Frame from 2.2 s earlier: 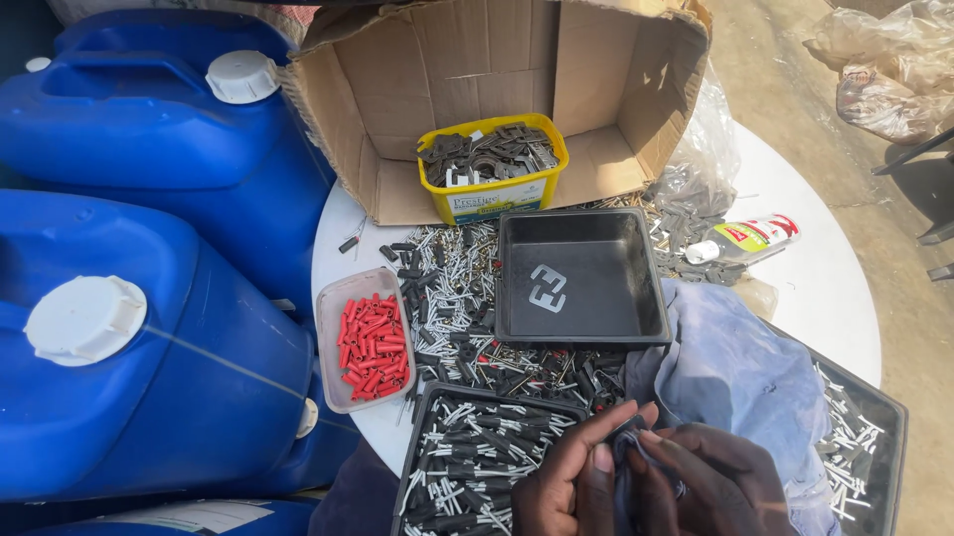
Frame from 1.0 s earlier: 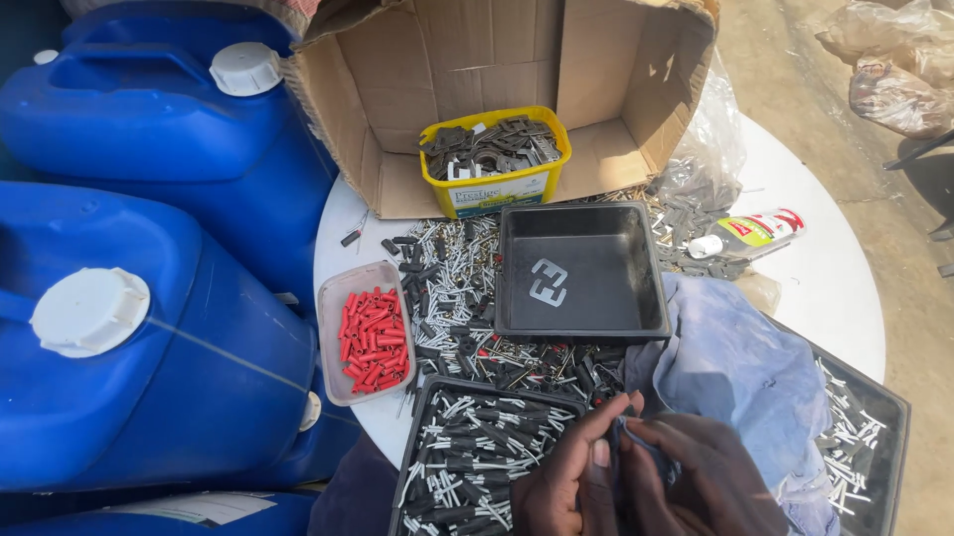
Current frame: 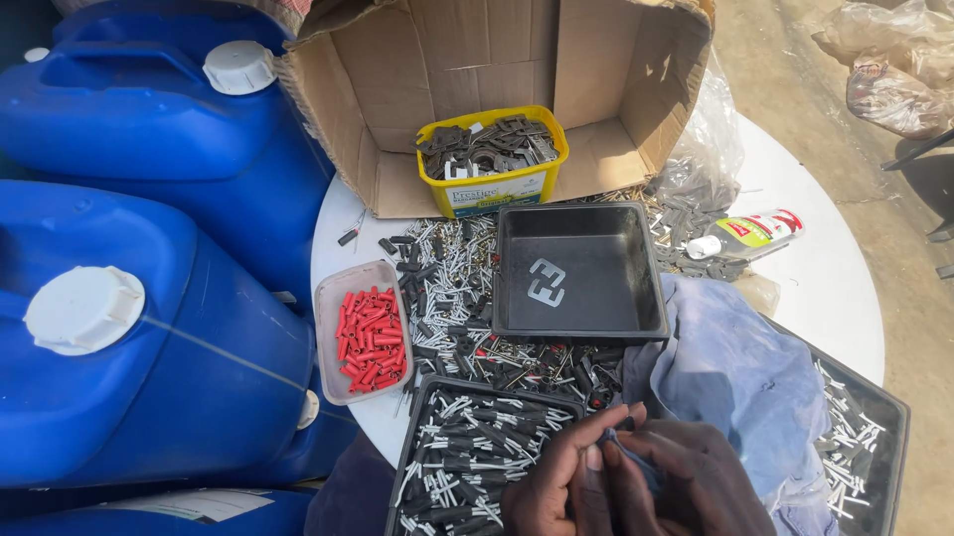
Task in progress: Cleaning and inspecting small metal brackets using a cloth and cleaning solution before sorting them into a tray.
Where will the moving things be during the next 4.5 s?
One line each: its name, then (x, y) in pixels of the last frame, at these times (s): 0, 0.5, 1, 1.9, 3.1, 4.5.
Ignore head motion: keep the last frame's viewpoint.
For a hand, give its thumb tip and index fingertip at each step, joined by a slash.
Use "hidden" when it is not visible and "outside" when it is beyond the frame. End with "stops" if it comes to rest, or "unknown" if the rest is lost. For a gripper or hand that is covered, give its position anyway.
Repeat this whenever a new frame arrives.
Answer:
small U-shaped metal bracket: (610, 436) (599, 431) (592, 430) (584, 414) (574, 410) (626, 438)
left hand: (585, 445)/(623, 407) (585, 437)/(613, 405) (578, 443)/(597, 412) (562, 427)/(586, 387) (585, 416)/(574, 385) (615, 449)/(632, 424)
right hand: (618, 473)/(611, 440) (640, 435)/(643, 423) (627, 449)/(633, 436) (683, 430)/(660, 418) (645, 456)/(653, 436) (638, 431)/(636, 422)

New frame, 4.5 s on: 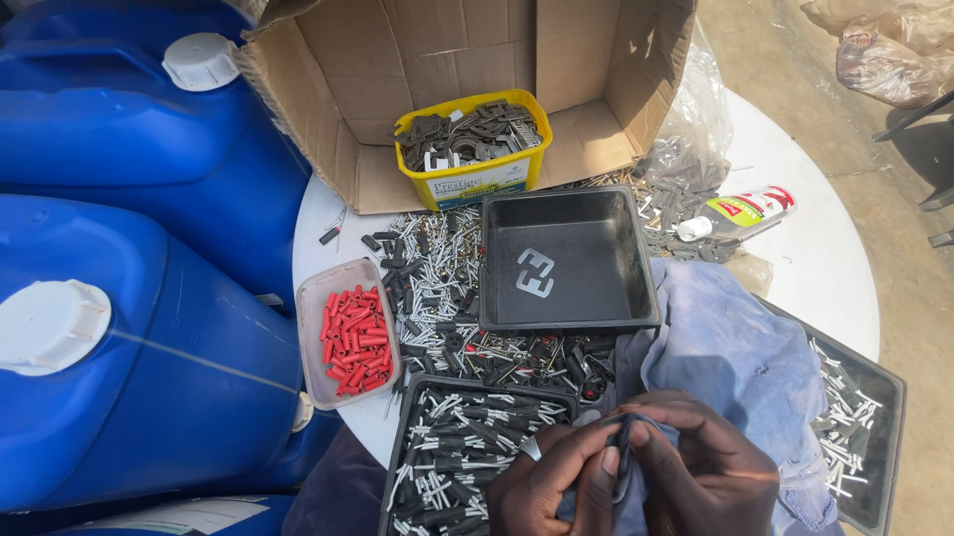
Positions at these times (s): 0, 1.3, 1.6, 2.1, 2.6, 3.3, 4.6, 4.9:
small U-shaped metal bracket: (620, 438) (578, 408) (588, 427) (597, 428) (606, 434) (617, 454) (598, 479) (597, 447)
left hand: (607, 450)/(626, 422) (578, 435)/(585, 403) (579, 443)/(596, 420) (594, 436)/(592, 445) (594, 453)/(624, 453) (625, 486)/(632, 502) (587, 489)/(597, 512) (588, 463)/(597, 481)
right hand: (633, 428)/(631, 418) (684, 409)/(680, 391) (666, 444)/(688, 418) (620, 470)/(643, 436) (624, 458)/(629, 414) (679, 450)/(678, 418) (725, 501)/(731, 487) (678, 489)/(673, 432)

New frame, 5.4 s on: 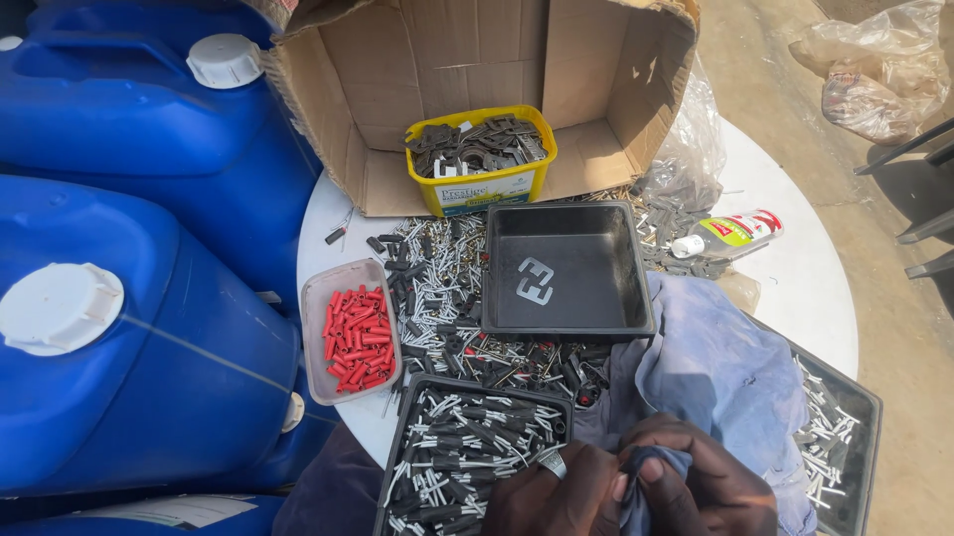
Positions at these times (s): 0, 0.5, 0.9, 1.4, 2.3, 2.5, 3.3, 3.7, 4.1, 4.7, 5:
small U-shaped metal bracket: (616, 465) (602, 460) (603, 456) (611, 461) (605, 467) (606, 470) (618, 460) (600, 458) (603, 444) (573, 410) (560, 426)
left hand: (616, 462)/(602, 499) (588, 453)/(589, 487) (589, 452)/(583, 476) (606, 463)/(587, 479) (595, 462)/(582, 489) (598, 466)/(593, 488) (605, 467)/(603, 493) (588, 452)/(585, 484) (594, 450)/(596, 480) (569, 429)/(589, 401) (569, 436)/(587, 410)
right hand: (648, 460)/(626, 461) (626, 483)/(620, 440) (617, 463)/(612, 454) (625, 452)/(623, 463) (623, 475)/(601, 448) (621, 463)/(600, 443) (649, 460)/(651, 455) (663, 456)/(664, 449) (621, 457)/(634, 450) (603, 464)/(626, 384) (598, 459)/(607, 400)

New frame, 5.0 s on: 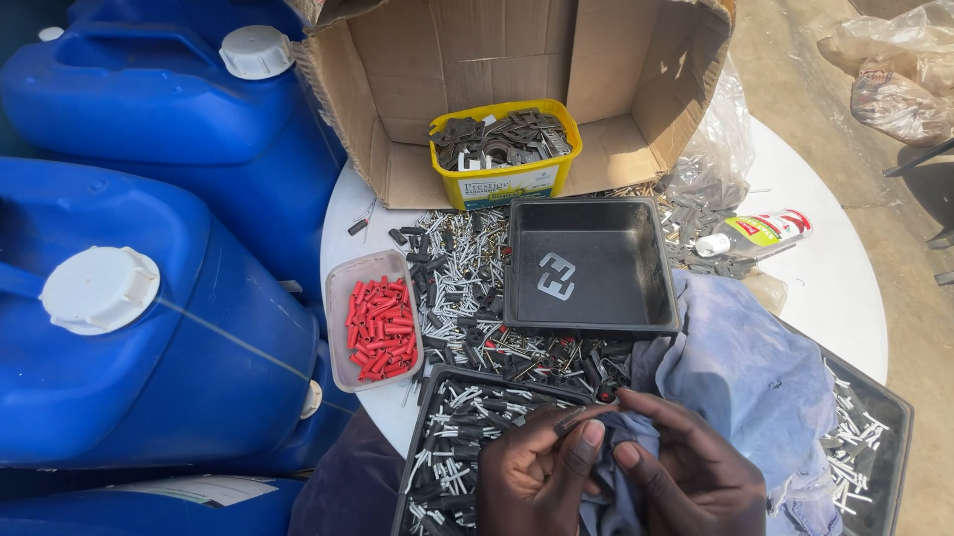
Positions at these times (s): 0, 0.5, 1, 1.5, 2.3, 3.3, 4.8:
blue-grey cleaning cloth: (730, 375) (732, 376) (735, 375) (734, 380) (732, 386) (737, 384) (775, 388)
small U-shaped metal bracket: (584, 418) (577, 408) (607, 411) (608, 427) (611, 431) (596, 404) (604, 412)
left hand: (594, 428)/(610, 404) (581, 415)/(601, 388) (584, 438)/(613, 387) (595, 453)/(619, 398) (599, 435)/(609, 418) (583, 424)/(589, 417) (590, 448)/(607, 403)
right hand: (621, 453)/(630, 395) (669, 451)/(672, 431) (602, 453)/(606, 419) (607, 451)/(609, 421) (590, 485)/(588, 474) (605, 456)/(602, 431) (631, 409)/(632, 394)

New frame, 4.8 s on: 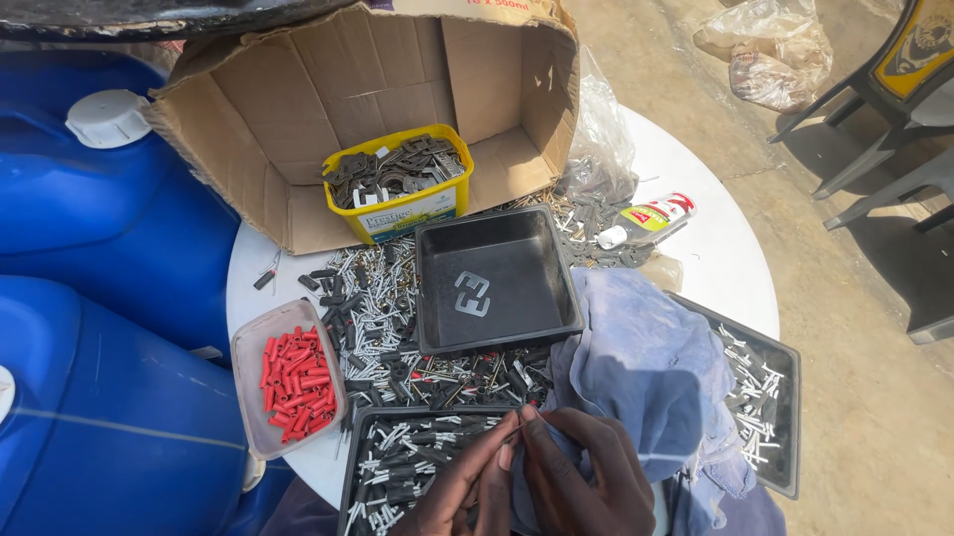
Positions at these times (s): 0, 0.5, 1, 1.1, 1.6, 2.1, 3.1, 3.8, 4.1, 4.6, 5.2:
blue-grey cleaning cloth: (647, 375) (648, 382) (630, 374) (631, 378) (624, 374) (622, 374) (623, 378) (645, 355) (656, 351) (649, 349) (640, 352)
small U-shaped metal bracket: (517, 426) (516, 444) (517, 429) (514, 446) (511, 450) (494, 455) (459, 466) (471, 329) (502, 284) (487, 288) (487, 288)
left hand: (508, 465)/(520, 416) (513, 465)/(519, 423) (507, 455)/(512, 415) (500, 455)/(509, 429) (494, 453)/(504, 443) (470, 436)/(495, 426) (423, 456)/(426, 374) (462, 328)/(471, 289) (505, 283)/(506, 271) (342, 130)/(334, 160) (346, 171)/(361, 155)
right hand: (530, 422)/(525, 408) (551, 430)/(543, 405) (537, 458)/(533, 418) (554, 426)/(544, 405) (540, 441)/(530, 428) (593, 438)/(583, 424) (533, 450)/(524, 438) (642, 396)/(635, 387) (648, 394)/(643, 385) (633, 399)/(624, 384) (646, 403)/(628, 388)

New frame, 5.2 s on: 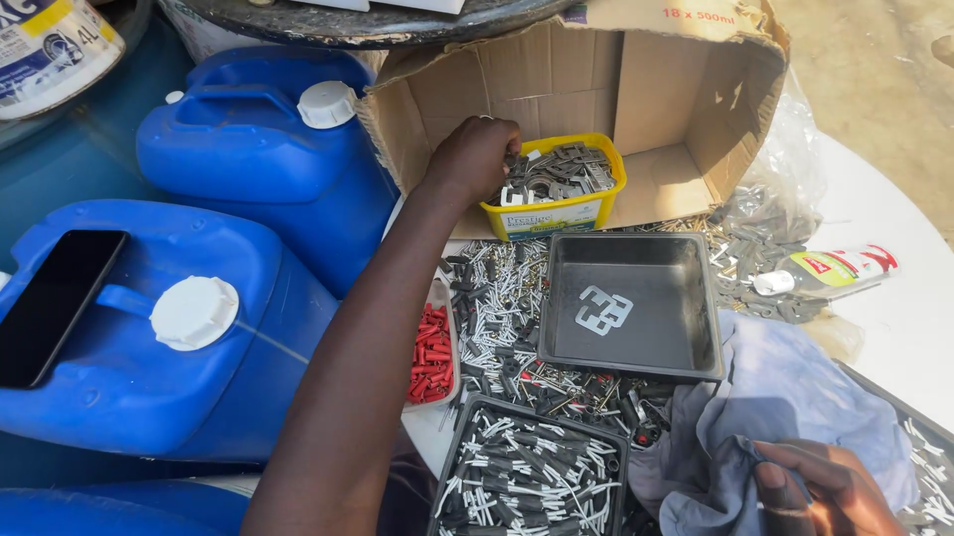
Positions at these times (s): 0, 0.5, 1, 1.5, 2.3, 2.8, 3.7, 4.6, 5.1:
blue-grey cleaning cloth: (775, 417) (792, 437) (742, 417) (738, 418) (767, 400) (760, 412) (779, 429) (769, 427) (765, 424)
small U-shaped metal bracket: hidden (531, 138) (682, 435) (668, 441) (666, 415) (668, 437) (669, 449) (662, 462) hidden
left hand: (499, 171)/(516, 158) (536, 148)/(545, 139) (662, 452)/(693, 418) (641, 446)/(678, 427) (650, 464)/(683, 436) (648, 461)/(681, 440) (649, 476)/(672, 450) (650, 468)/(662, 468) (670, 499)/(685, 487)
right hand: (772, 476)/(750, 452) (769, 481)/(794, 451) (745, 497)/(740, 466) (655, 470)/(675, 453) (662, 446)/(668, 434) (660, 449)/(670, 440) (687, 476)/(679, 424) (677, 474)/(673, 450) (701, 447)/(692, 450)

